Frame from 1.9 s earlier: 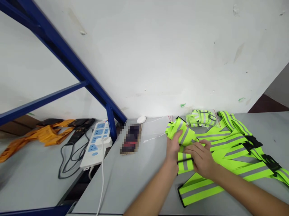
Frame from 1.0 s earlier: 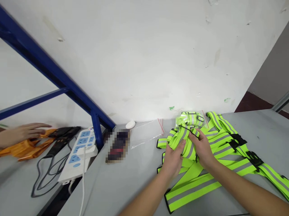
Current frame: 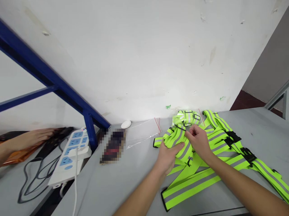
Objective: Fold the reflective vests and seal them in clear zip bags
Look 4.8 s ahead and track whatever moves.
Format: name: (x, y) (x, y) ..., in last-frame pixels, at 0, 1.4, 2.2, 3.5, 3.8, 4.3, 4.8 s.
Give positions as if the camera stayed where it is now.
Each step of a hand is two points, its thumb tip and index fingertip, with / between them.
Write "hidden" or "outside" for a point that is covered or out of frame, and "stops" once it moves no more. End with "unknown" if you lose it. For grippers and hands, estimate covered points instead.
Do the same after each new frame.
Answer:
neon green reflective vest: (180, 143) (182, 145) (176, 137) (186, 127) (190, 128) (178, 137) (183, 132)
clear zip bag: (143, 133) (143, 133) (143, 133) (142, 131) (177, 125) (164, 124) (164, 124)
left hand: (187, 142)/(181, 133) (190, 147)/(185, 137) (186, 145)/(176, 133) (155, 125)/(156, 129) (171, 141)/(171, 142) (163, 142)/(168, 141) (169, 138)/(172, 138)
right hand: (186, 132)/(193, 137) (183, 131)/(182, 132) (177, 140)/(177, 131) (189, 133)/(187, 123) (198, 131)/(189, 124) (188, 137)/(175, 138) (192, 133)/(178, 132)

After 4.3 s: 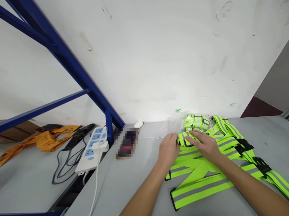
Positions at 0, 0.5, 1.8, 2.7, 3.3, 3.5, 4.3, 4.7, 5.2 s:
neon green reflective vest: (187, 139) (192, 134) (191, 148) (194, 148) (194, 143) (193, 141) (183, 143) (186, 141) (186, 141)
clear zip bag: (174, 126) (175, 125) (180, 138) (185, 130) (182, 125) (177, 124) (183, 133) (182, 130) (183, 130)
left hand: (173, 143)/(178, 142) (179, 139)/(182, 139) (183, 144)/(186, 137) (181, 139)/(184, 137) (181, 139)/(185, 138) (182, 139)/(184, 141) (176, 131)/(183, 133) (182, 138)/(179, 134) (183, 138)/(182, 146)
right hand: (197, 140)/(185, 139) (201, 136)/(187, 134) (193, 151)/(185, 138) (192, 149)/(188, 134) (190, 139)/(193, 129) (191, 139)/(192, 128) (192, 147)/(181, 138) (196, 145)/(183, 136) (196, 145)/(187, 137)

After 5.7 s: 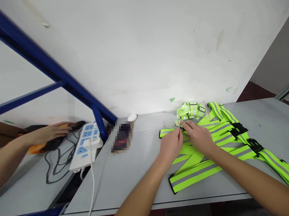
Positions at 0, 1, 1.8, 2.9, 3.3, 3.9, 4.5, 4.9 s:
neon green reflective vest: (182, 127) (183, 125) (178, 132) (179, 127) (179, 125) (179, 126) (178, 125) (173, 130)
clear zip bag: (174, 121) (168, 119) (176, 126) (174, 123) (175, 122) (176, 123) (176, 123) (172, 127)
left hand: (180, 131)/(180, 138) (179, 124)/(175, 128) (175, 126)/(184, 129) (180, 128)/(188, 131) (184, 129)/(182, 143) (176, 135)/(176, 139) (178, 136)/(177, 140) (166, 138)/(165, 142)
right hand: (189, 131)/(182, 123) (187, 127)/(185, 119) (178, 144)/(176, 130) (182, 135)/(178, 129) (185, 132)/(183, 128) (181, 134)/(181, 134) (183, 132)/(181, 134) (182, 138)/(177, 135)

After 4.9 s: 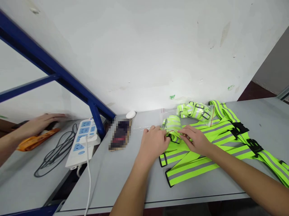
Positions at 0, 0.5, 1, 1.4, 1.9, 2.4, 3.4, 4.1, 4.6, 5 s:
neon green reflective vest: (173, 128) (174, 126) (174, 124) (174, 124) (171, 130) (178, 136) (180, 136) (179, 127) (167, 125) (184, 141)
clear zip bag: (173, 125) (173, 124) (174, 124) (174, 125) (170, 130) (179, 137) (181, 137) (179, 126) (167, 124) (184, 139)
left hand: (166, 136)/(165, 140) (180, 141)/(175, 138) (176, 136)/(174, 134) (170, 143)/(166, 144) (184, 147)/(182, 151) (184, 152)/(179, 124) (176, 149)/(187, 132) (164, 127)/(169, 119) (149, 121)/(161, 122) (168, 119)/(173, 119)
right hand: (182, 136)/(177, 133) (184, 133)/(187, 135) (185, 136)/(186, 140) (182, 138)/(183, 132) (184, 135)/(184, 139) (186, 140)/(186, 139) (198, 140)/(187, 136) (189, 123)/(188, 122) (181, 112)/(180, 116) (187, 107)/(189, 116)

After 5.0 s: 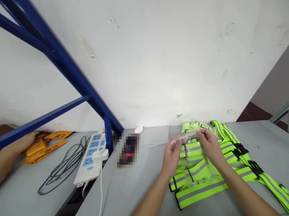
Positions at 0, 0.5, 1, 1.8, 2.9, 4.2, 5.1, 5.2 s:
neon green reflective vest: (195, 161) (201, 173) (198, 172) (197, 170) stops
clear zip bag: (195, 159) (201, 171) (198, 171) (197, 168) stops
left hand: (181, 140)/(184, 139) (191, 146)/(195, 151) (187, 147)/(192, 150) (185, 153)/(192, 146) (187, 157)/(189, 156) (190, 157)/(195, 159) (188, 157)/(189, 156) (187, 156)/(188, 156)
right hand: (197, 130)/(197, 137) (208, 149)/(212, 157) (201, 150)/(205, 155) (195, 153)/(196, 156) (194, 156)/(194, 158) (194, 155)/(192, 156) (194, 157)/(195, 159) (194, 158)/(196, 160)

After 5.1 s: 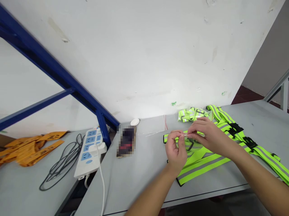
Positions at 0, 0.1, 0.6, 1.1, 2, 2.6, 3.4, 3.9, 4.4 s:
clear zip bag: (191, 145) (191, 145) (191, 145) (189, 142) (190, 142) (190, 140) (188, 139) (188, 142) (187, 143)
left hand: (181, 137)/(183, 136) (181, 136)/(182, 136) (180, 135)/(182, 136) (174, 132)/(174, 132) (188, 133)/(190, 135) (184, 130)/(186, 130) (186, 131)/(186, 130) (189, 133)/(189, 134) (188, 132)/(189, 136)
right hand: (188, 135)/(189, 138) (187, 136)/(189, 138) (186, 136)/(189, 139) (199, 133)/(199, 135) (191, 133)/(192, 135) (200, 132)/(201, 135) (192, 133)/(192, 135) (191, 135)/(192, 135) (191, 138)/(193, 138)

